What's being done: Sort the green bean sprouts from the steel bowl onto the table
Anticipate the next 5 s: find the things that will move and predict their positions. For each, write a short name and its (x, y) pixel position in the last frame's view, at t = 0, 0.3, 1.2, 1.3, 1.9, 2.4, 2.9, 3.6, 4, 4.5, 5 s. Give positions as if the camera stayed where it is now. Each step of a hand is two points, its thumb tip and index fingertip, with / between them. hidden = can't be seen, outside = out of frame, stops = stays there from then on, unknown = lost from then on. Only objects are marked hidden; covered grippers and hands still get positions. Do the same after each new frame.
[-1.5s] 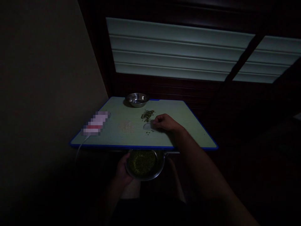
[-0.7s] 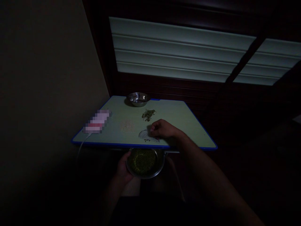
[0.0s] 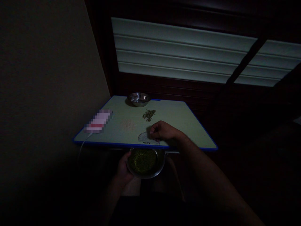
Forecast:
clear plastic scraper: (145, 137) (145, 139) (157, 118) (160, 118) (156, 121) (152, 122) (152, 124) (144, 123) (139, 122) (139, 119) (156, 113)
right hand: (150, 138)/(153, 137) (151, 140)/(153, 139) (160, 121)/(163, 121) (164, 119)/(166, 120) (159, 123)/(160, 124) (156, 125)/(157, 126) (157, 126)/(157, 128) (148, 126)/(149, 126) (142, 125)/(143, 125) (144, 120)/(145, 122) (158, 116)/(159, 114)

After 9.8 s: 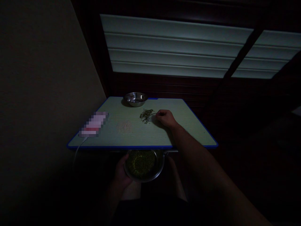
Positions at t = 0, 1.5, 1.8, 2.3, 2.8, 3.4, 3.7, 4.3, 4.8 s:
clear plastic scraper: (152, 117) (152, 117) (152, 117) (149, 119) (149, 118) (146, 127) (143, 133) (141, 140) (141, 140)
left hand: (130, 155)/(133, 151) (130, 156)/(133, 151) (130, 155)/(133, 152) (130, 155)/(133, 152) (130, 155)/(134, 151) (130, 154)/(134, 150) (130, 155)/(134, 150) (135, 154)/(140, 152) (133, 154)/(137, 152)
right hand: (156, 117)/(156, 118) (156, 117)/(156, 118) (155, 118)/(154, 119) (152, 120)/(153, 120) (154, 118)/(154, 119) (151, 128)/(147, 123) (148, 135)/(144, 129) (147, 140)/(143, 134) (147, 141)/(144, 135)

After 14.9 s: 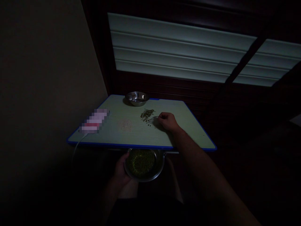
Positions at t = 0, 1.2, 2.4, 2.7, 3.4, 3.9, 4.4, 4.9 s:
clear plastic scraper: (154, 119) (154, 119) (152, 120) (151, 119) (149, 122) (148, 123) (150, 124) (143, 133)
right hand: (158, 119)/(159, 121) (159, 118)/(159, 120) (155, 119)/(155, 120) (154, 118)/(154, 120) (152, 120)/(153, 122) (154, 123)/(154, 123) (154, 129)/(152, 123) (148, 135)/(144, 129)

